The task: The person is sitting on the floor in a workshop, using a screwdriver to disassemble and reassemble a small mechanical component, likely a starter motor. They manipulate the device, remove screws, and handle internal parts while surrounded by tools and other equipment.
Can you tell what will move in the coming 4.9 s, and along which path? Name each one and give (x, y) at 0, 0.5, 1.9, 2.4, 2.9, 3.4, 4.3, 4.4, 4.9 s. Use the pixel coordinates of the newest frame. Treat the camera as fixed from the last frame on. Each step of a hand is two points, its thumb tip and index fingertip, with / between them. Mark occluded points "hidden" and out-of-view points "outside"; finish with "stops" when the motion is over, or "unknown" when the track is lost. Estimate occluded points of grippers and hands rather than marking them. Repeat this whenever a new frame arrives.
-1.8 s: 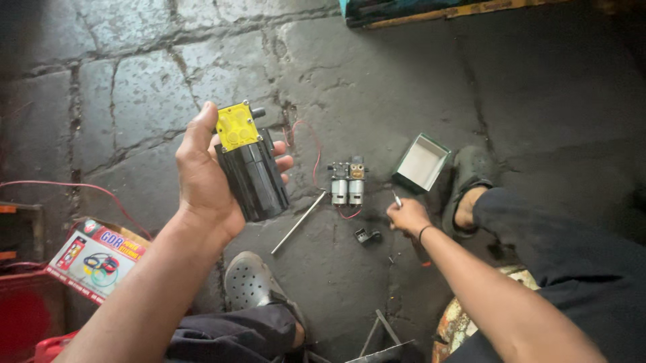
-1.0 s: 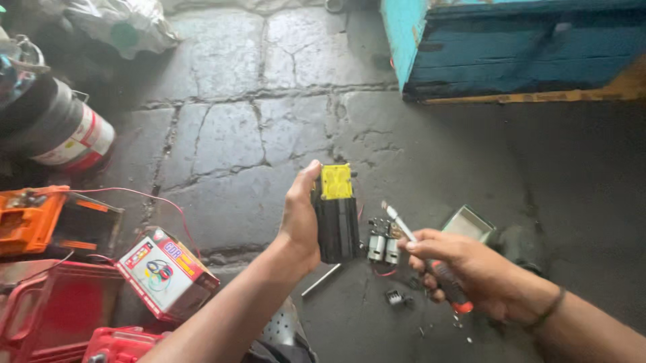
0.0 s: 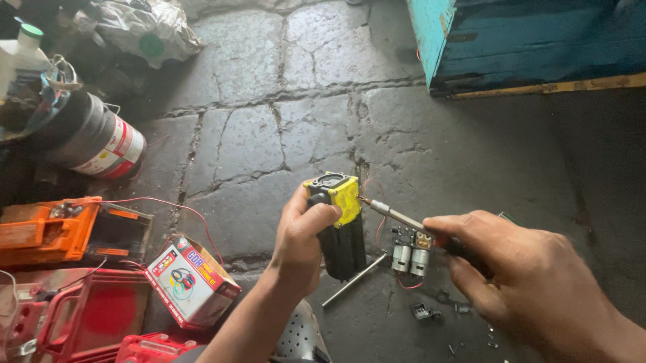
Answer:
black pump with yellow head: (340, 225) (336, 219) (346, 211) (342, 208) (338, 206) (318, 211) (328, 210) stops
screwdriver with black and red handle: (436, 236) (435, 232) (436, 247) (435, 252) (433, 255) (446, 246) (429, 242) (429, 244) (439, 237)
left hand: (333, 209)/(342, 187) (353, 216)/(340, 186) (365, 223)/(349, 189) (361, 219)/(346, 182) (362, 214)/(343, 179) (331, 191)/(322, 166) (343, 196)/(333, 166) (344, 197)/(333, 165) (342, 195)/(338, 168)
right hand: (454, 265)/(433, 224) (455, 269)/(432, 226) (445, 277)/(414, 227) (437, 276)/(431, 245) (433, 263)/(420, 255) (463, 279)/(444, 234) (442, 271)/(430, 231) (441, 272)/(428, 232) (456, 266)/(423, 234)

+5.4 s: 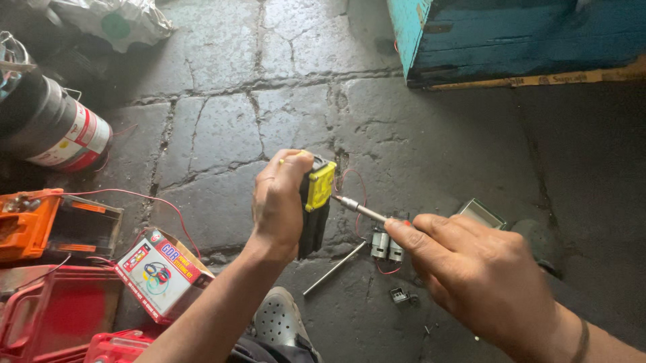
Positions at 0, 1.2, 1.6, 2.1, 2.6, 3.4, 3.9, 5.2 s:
black pump with yellow head: (316, 205) (316, 213) (309, 205) (296, 204) (297, 208) (316, 208) (380, 206) (348, 179)
screwdriver with black and red handle: (402, 227) (419, 222) (410, 198) (489, 166) (486, 183) (445, 204) (420, 214) (455, 205)
left hand: (301, 155)/(315, 159) (283, 138)/(330, 167) (281, 130)/(326, 159) (273, 141)/(306, 154) (279, 150)/(306, 155) (303, 146)/(320, 162) (361, 168)/(362, 170) (338, 155)/(375, 183)
right hand: (418, 257)/(391, 222) (431, 245)/(422, 204) (431, 218)/(415, 189) (491, 180)/(483, 155) (473, 189)/(472, 178) (421, 205)/(417, 208) (388, 223)/(388, 195) (445, 205)/(442, 178)

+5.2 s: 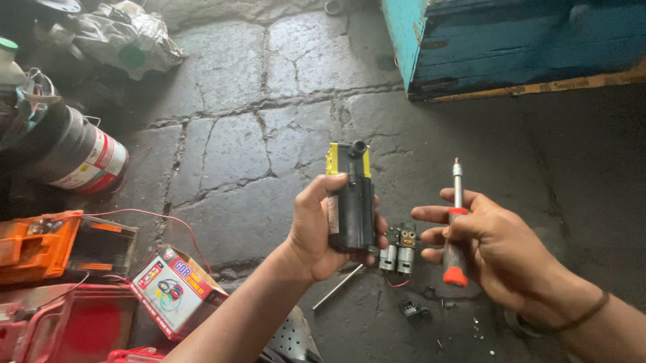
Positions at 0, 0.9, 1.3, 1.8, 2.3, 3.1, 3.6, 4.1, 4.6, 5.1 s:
black pump with yellow head: (350, 197) (333, 166) (333, 166) (338, 166) (338, 171) (338, 175) (310, 155) (321, 160) (326, 170) (328, 172)
screwdriver with black and red handle: (457, 219) (396, 211) (393, 210) (398, 203) (394, 205) (389, 221) (413, 189) (396, 198) (388, 201) (391, 203)
left hand: (340, 174)/(377, 200) (307, 139)/(336, 144) (311, 140)/(340, 146) (318, 141)/(340, 147) (317, 146)/(343, 153) (314, 147)/(345, 156) (275, 129)/(308, 128) (301, 132)/(322, 132) (299, 121)/(323, 139) (303, 122)/(322, 140)
right hand: (447, 219)/(443, 193) (394, 227)/(397, 193) (391, 228)/(393, 201) (401, 221)/(394, 197) (390, 220)/(389, 204) (389, 221)/(383, 215) (412, 221)/(411, 179) (403, 215)/(400, 196) (389, 220)/(392, 189) (393, 221)/(396, 190)

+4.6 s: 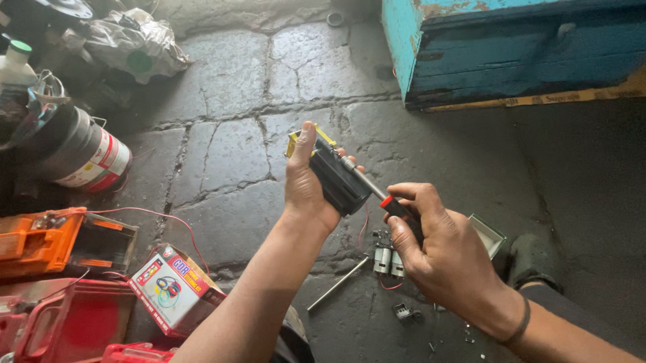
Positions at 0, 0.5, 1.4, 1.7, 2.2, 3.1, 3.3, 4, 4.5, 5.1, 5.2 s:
black pump with yellow head: (330, 170) (331, 173) (331, 167) (324, 166) (222, 225) (234, 291) (233, 306) (233, 306) hidden hidden hidden
screwdriver with black and red handle: (389, 203) (391, 204) (389, 199) (384, 188) (437, 190) (407, 216) (401, 217) (478, 174) (497, 196) (428, 247) (424, 244)
twin silver motor pump with red wires: (389, 254) (389, 254) (389, 254) (389, 254) (389, 254) (389, 254) (389, 254) (389, 254) (389, 254) (389, 254) (394, 226)
left hand: (305, 124)/(328, 142) (309, 125)/(327, 143) (318, 128)/(326, 141) (313, 124)/(318, 136) (241, 212)/(219, 202) (242, 297)/(227, 292) (225, 278)/(218, 278) (297, 178)/(283, 180) (408, 229)/(390, 210) (362, 221)/(349, 205) (360, 224)/(348, 207)
right hand: (389, 220)/(393, 191) (393, 222)/(396, 191) (388, 211)/(381, 186) (384, 199)/(381, 173) (442, 209)/(436, 189) (417, 225)/(408, 216) (411, 226)/(399, 216) (479, 198)/(483, 163) (502, 217)/(497, 185) (402, 235)/(414, 243) (399, 236)/(418, 235)

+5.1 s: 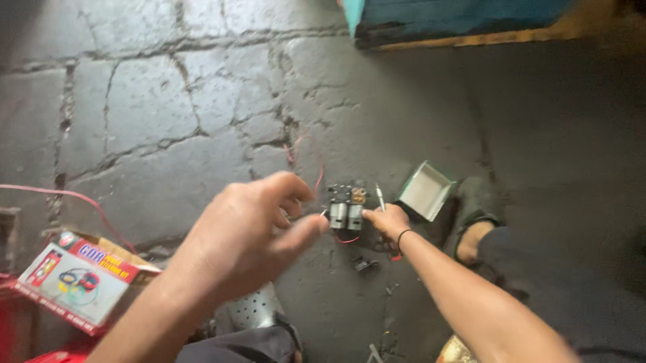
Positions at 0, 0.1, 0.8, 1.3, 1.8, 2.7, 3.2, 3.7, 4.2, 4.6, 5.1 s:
screwdriver with black and red handle: (388, 222) (383, 218) (393, 222) (505, 228) (500, 220) (467, 209) (476, 199) (475, 208) (477, 206) (472, 203) (469, 201)
twin silver motor pump with red wires: (346, 208) (353, 201) (358, 206) (408, 172) (375, 140) (361, 160) (376, 174) (365, 171) (363, 173) (366, 172) (384, 171)
left hand: (319, 222)/(303, 200) (318, 224)/(302, 202) (311, 211)/(296, 192) (415, 202)/(414, 198) (376, 170)/(386, 157) (358, 206)/(370, 168) (352, 183)/(383, 171) (327, 151)/(377, 167) (326, 151)/(378, 167) (327, 158)/(378, 160) (360, 181)/(381, 171)
right hand: (361, 212)/(374, 218) (358, 211)/(377, 209) (365, 211)/(369, 217) (450, 209)/(444, 175) (455, 207)/(439, 179) (429, 213)/(411, 163) (448, 177)/(412, 163) (437, 198)/(404, 155) (437, 189)/(405, 158) (439, 182)/(406, 155) (449, 166)/(414, 168)

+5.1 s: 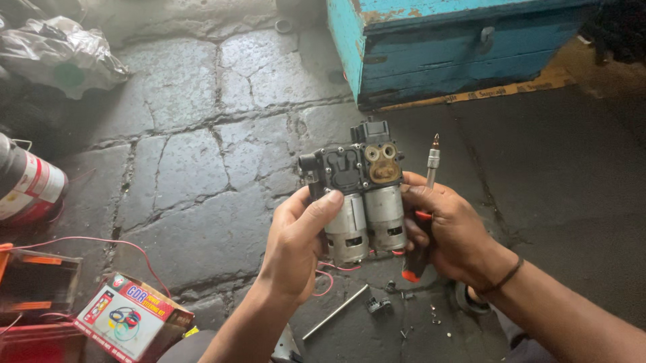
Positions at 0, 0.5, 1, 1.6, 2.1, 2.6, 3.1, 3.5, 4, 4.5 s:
screwdriver with black and red handle: (424, 212) (419, 215) (415, 219) (416, 221) (399, 230) (439, 204) (415, 206) (375, 219) (358, 226) (357, 227)
twin silver motor pump with red wires: (358, 194) (349, 194) (359, 190) (368, 194) (352, 199) (315, 199) (292, 183) stops
left hand: (330, 195)/(350, 190) (289, 173)/(335, 177) (281, 167)/(343, 190) (290, 168)/(349, 195) (306, 167)/(365, 187) (274, 166)/(329, 180) (268, 155)/(287, 162) (273, 156)/(259, 177) (276, 161)/(261, 179) (276, 162)/(280, 169)
right hand: (406, 185)/(380, 189) (400, 185)/(376, 200) (400, 187)/(378, 203) (402, 192)/(374, 199) (384, 200)/(354, 206) (411, 185)/(409, 173) (413, 206)/(393, 209) (380, 236)/(374, 219) (361, 239)/(354, 233) (377, 223)/(348, 245)

